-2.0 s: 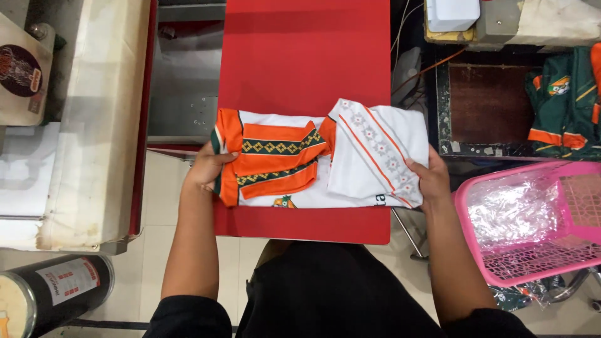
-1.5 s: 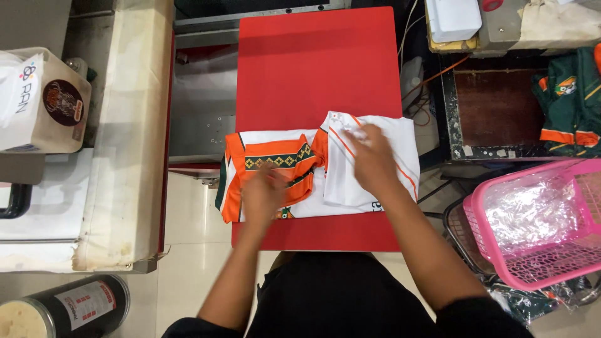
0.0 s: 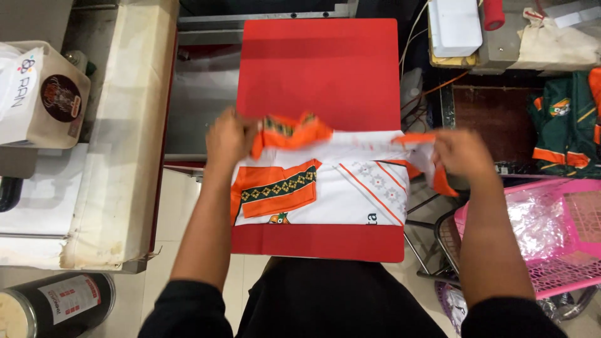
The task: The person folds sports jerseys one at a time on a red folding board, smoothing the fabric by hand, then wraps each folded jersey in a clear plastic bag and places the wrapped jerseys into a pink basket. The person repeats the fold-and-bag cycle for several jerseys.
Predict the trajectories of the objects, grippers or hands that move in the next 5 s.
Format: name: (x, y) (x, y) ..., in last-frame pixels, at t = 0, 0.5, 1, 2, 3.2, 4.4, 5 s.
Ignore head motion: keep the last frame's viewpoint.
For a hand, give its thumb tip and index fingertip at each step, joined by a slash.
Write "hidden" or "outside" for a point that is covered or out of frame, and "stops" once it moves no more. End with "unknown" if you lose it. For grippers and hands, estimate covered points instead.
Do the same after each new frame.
white and orange sports jersey: (324, 174) (313, 148) (315, 150) (319, 183) (316, 148) (318, 157) (318, 160)
left hand: (260, 125)/(254, 125) (284, 196)/(277, 168) (251, 198)/(262, 183) (222, 277)/(225, 271) (227, 189)/(218, 174) (269, 77)/(248, 65) (234, 94)/(237, 76)
right hand: (433, 142)/(429, 147) (405, 174)/(414, 142) (418, 173)/(423, 167) (457, 260)/(461, 253) (289, 163)/(287, 142) (392, 107)/(391, 71) (437, 132)/(436, 123)

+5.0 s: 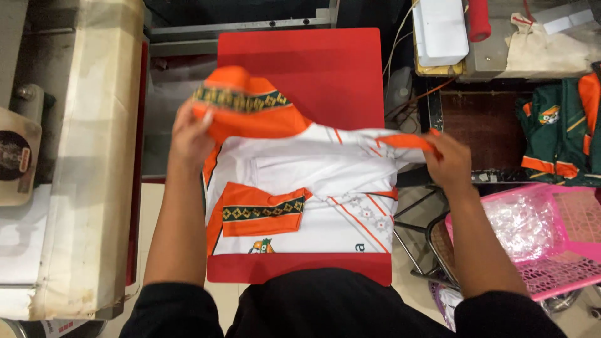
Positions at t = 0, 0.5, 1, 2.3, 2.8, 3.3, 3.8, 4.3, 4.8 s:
white and orange sports jersey: (302, 178) (303, 201) (300, 203) (313, 211) (299, 207) (330, 210) (306, 204) (307, 198) (265, 198)
left hand: (210, 115)/(212, 95) (232, 229)/(235, 226) (240, 215)/(247, 214) (229, 215)/(249, 195) (275, 204)/(266, 171) (304, 184)/(334, 170) (338, 178)/(358, 184) (386, 241)/(379, 191) (308, 210)/(299, 184)
right hand: (424, 144)/(424, 134) (395, 220)/(400, 208) (293, 221)/(285, 200) (420, 218)/(418, 210) (353, 169)/(340, 165) (448, 200)/(436, 184) (326, 231)/(335, 204) (409, 192)/(401, 188) (354, 207)/(349, 161)

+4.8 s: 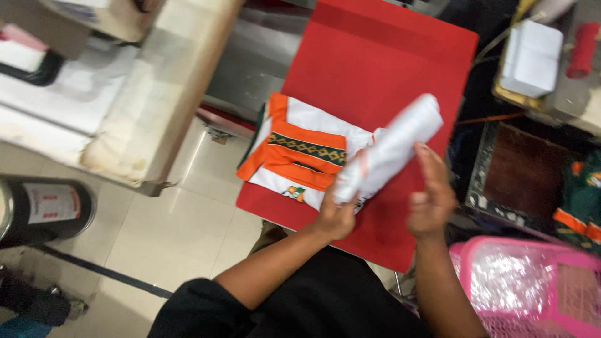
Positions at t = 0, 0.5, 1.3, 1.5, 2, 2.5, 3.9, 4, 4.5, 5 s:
white and orange sports jersey: (338, 155) (297, 145) (362, 118) (345, 156) (341, 159) (338, 163) (347, 174) stops
left hand: (357, 187)/(357, 160) (258, 157)/(245, 147) (338, 179)/(360, 175) (312, 214)/(326, 212) (307, 231)/(316, 228) (346, 172)/(345, 140) outside/(447, 331) outside/(442, 329) (400, 324)/(396, 313) (464, 315)/(467, 311)
right hand: (417, 195)/(423, 153) (284, 156)/(287, 126) (457, 129)/(416, 105) (426, 171)/(403, 164) (386, 190)/(386, 182) (346, 157)/(355, 131) (473, 322)/(482, 318) (474, 308)/(485, 300) (476, 268)/(484, 264) (488, 302)/(495, 287)

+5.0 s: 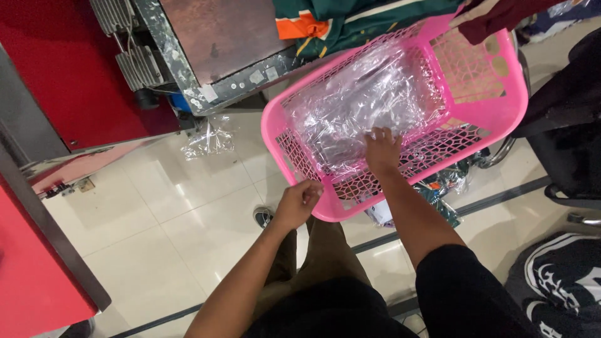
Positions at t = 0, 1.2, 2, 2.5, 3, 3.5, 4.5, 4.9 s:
clear plastic bag: hidden (495, 176) (29, 195) outside outside outside outside outside
left hand: (323, 190)/(326, 182) (348, 134)/(351, 132) outside/(16, 198) outside outside outside outside outside
right hand: (363, 141)/(361, 120) (393, 217)/(394, 209) (373, 131)/(396, 124) outside/(0, 78) outside outside outside (74, 165)/(94, 143)

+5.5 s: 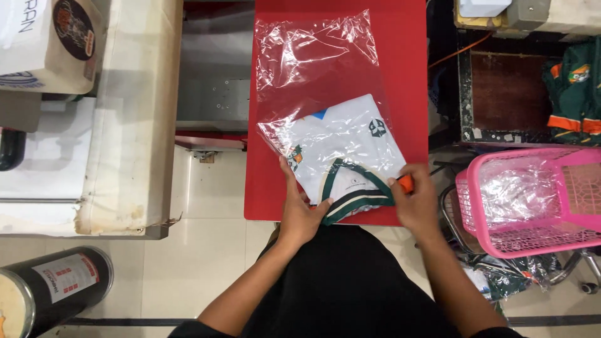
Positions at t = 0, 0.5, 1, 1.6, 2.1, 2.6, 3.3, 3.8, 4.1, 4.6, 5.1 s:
white and orange sports jersey: (343, 158) (337, 150) (337, 142) (344, 142) (391, 224) (400, 232) (362, 147) (349, 123) (335, 79) (340, 78) (340, 75)
clear plastic bag: (321, 89) (321, 89) (321, 89) (325, 84) (326, 71) (328, 85) (342, 96) (351, 91) (349, 88) (348, 100) (349, 97)
left hand: (328, 199)/(277, 160) (341, 190)/(289, 148) (280, 190)/(271, 172) (294, 166)/(298, 156) (300, 136)/(308, 128) (310, 157)/(318, 129) (351, 176)/(369, 151) (348, 182)/(363, 160) (359, 176)/(378, 149) (328, 151)/(312, 127) (327, 138)/(328, 147)
right hand: (391, 179)/(400, 172) (346, 203)/(339, 165) (361, 189)/(353, 156) (373, 186)/(362, 155) (434, 249)/(422, 222) (447, 252)/(438, 223) (386, 198)/(384, 166) (371, 169)/(367, 141) (349, 126)/(354, 85) (332, 131)/(338, 92) (332, 121)/(341, 82)

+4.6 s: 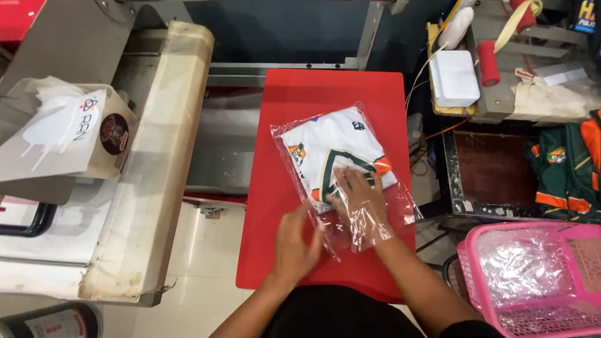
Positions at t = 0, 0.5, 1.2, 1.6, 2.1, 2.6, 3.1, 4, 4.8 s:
white and orange sports jersey: (336, 157) (337, 153) (348, 140) (318, 168) (318, 168) (318, 169) (316, 180) stops
clear plastic bag: (343, 177) (345, 172) (357, 161) (326, 188) (324, 184) (331, 194) (322, 206) (321, 202) (322, 200)
left hand: (322, 226)/(307, 203) (326, 208)/(326, 216) (409, 219)/(408, 209) (297, 236)/(284, 225) (309, 239)/(309, 248) (309, 263)/(307, 270) (257, 273)/(255, 269) (291, 231)/(292, 224) (278, 281)/(278, 275)
right hand: (329, 203)/(334, 169) (330, 193)/(338, 160) (373, 169)/(359, 150) (370, 235)/(355, 220) (375, 235)/(409, 189) (415, 221)/(421, 211) (411, 260)/(410, 248) (357, 227)/(352, 208) (395, 266)/(391, 256)

